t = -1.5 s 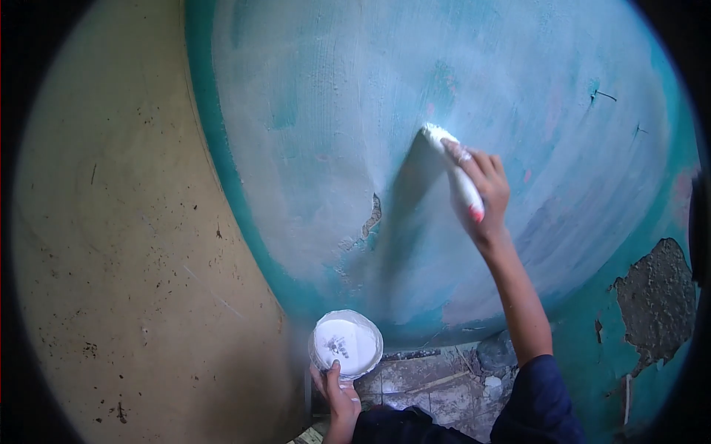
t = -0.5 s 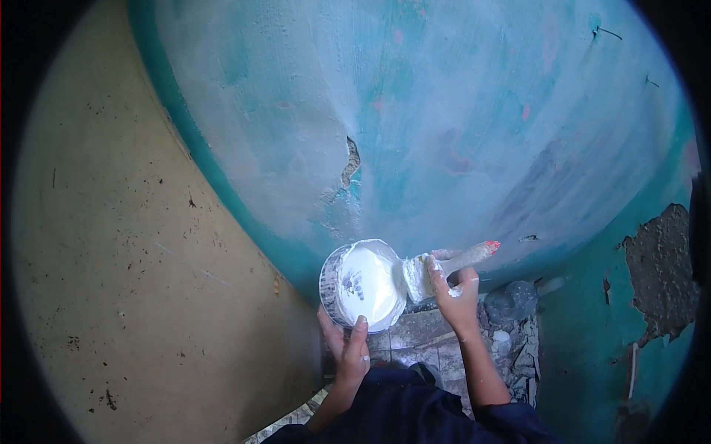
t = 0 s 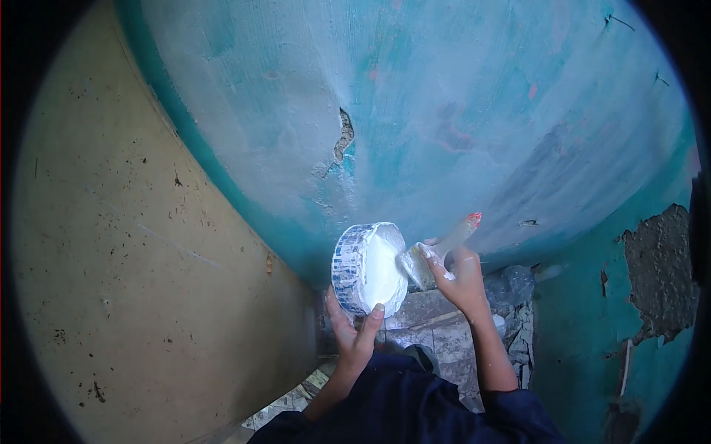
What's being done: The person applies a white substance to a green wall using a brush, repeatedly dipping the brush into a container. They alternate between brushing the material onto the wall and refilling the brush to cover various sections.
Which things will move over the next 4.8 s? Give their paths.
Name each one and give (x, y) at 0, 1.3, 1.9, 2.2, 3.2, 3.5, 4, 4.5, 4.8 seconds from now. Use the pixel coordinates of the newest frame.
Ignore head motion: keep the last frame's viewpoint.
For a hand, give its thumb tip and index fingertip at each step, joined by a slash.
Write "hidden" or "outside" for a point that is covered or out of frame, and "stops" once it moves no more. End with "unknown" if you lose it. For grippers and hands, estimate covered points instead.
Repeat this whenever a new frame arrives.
white paintbrush with red tip: (438, 251) (421, 302) (490, 256) (641, 62) outside hidden (544, 49) hidden (553, 40)
round white paint container: (369, 270) (368, 279) (377, 270) (397, 262) (423, 249) (425, 247) (420, 252) stops
left hand: (380, 309)/(341, 276) (380, 310)/(344, 286) (360, 291)/(348, 270) (374, 279)/(369, 265) (405, 263)/(392, 253) (407, 262)/(396, 252) (403, 265)/(390, 256) (403, 268)/(390, 259) (408, 268)/(395, 259)
right hand: (431, 258)/(434, 244) (415, 292)/(407, 297) (484, 258)/(482, 243) (615, 49)/(622, 26) outside unknown

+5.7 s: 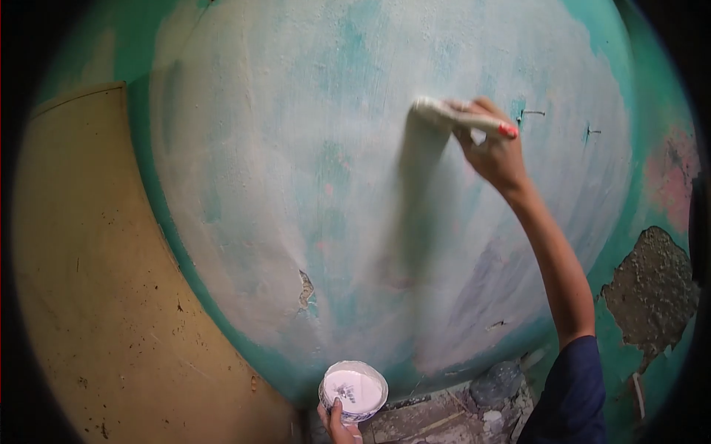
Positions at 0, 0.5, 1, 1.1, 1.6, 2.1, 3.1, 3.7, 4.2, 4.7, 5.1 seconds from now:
white paintbrush with red tip: (463, 118) (411, 312) (407, 300) (395, 334) (393, 367) (391, 378) (381, 402) (378, 416) (394, 377) (390, 302) (395, 301)
round white paint container: (353, 392) (330, 401) (325, 405) (324, 404) (323, 395) (332, 398) (335, 399) (326, 398) (321, 399) (317, 401) (315, 401)
left hand: (336, 402)/(329, 392) (315, 413)/(309, 400) (307, 415)/(302, 403) (306, 415)/(301, 402) (311, 415)/(300, 393) (335, 422)/(312, 396) (342, 422)/(317, 401) (334, 417)/(313, 399) (313, 411)/(301, 398) (311, 413)/(297, 400) (309, 413)/(295, 400)
right hand: (453, 136)/(444, 116) (414, 312)/(399, 300) (411, 303)/(399, 288) (399, 332)/(389, 320) (383, 369)/(385, 359) (384, 386)/(388, 375) (372, 401)/(377, 404) (375, 407)/(367, 410) (388, 376)/(390, 367) (391, 308)/(386, 292) (392, 302)/(387, 284)

